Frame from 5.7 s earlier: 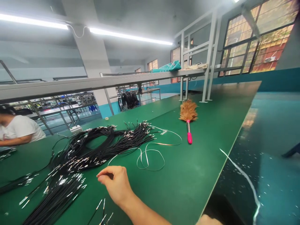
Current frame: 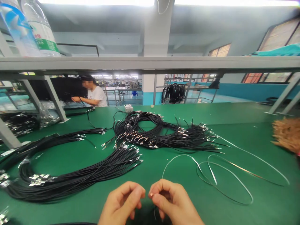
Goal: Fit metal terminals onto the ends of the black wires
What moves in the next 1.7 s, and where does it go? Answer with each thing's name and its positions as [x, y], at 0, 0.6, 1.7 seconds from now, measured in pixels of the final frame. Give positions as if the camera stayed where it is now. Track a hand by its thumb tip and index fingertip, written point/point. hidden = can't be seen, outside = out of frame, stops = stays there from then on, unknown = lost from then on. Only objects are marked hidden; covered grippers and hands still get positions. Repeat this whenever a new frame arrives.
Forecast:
long white-backed copper tape strip: [211, 170] [229, 173] [227, 173]
left hand: [144, 188]/[146, 200] [144, 165]/[146, 165] [144, 165]/[144, 167]
right hand: [149, 195]/[151, 199] [160, 181]/[155, 185] [153, 185]/[156, 192]

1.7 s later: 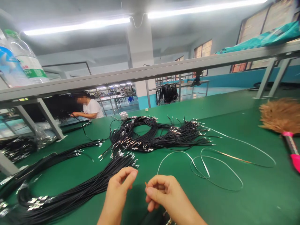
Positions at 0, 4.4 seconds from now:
bundle of black wires with metal ends: [156, 219] [123, 208]
long white-backed copper tape strip: [205, 165] [225, 166]
left hand: [135, 170]/[137, 173] outside
right hand: [141, 188]/[147, 194] [189, 145]/[189, 146]

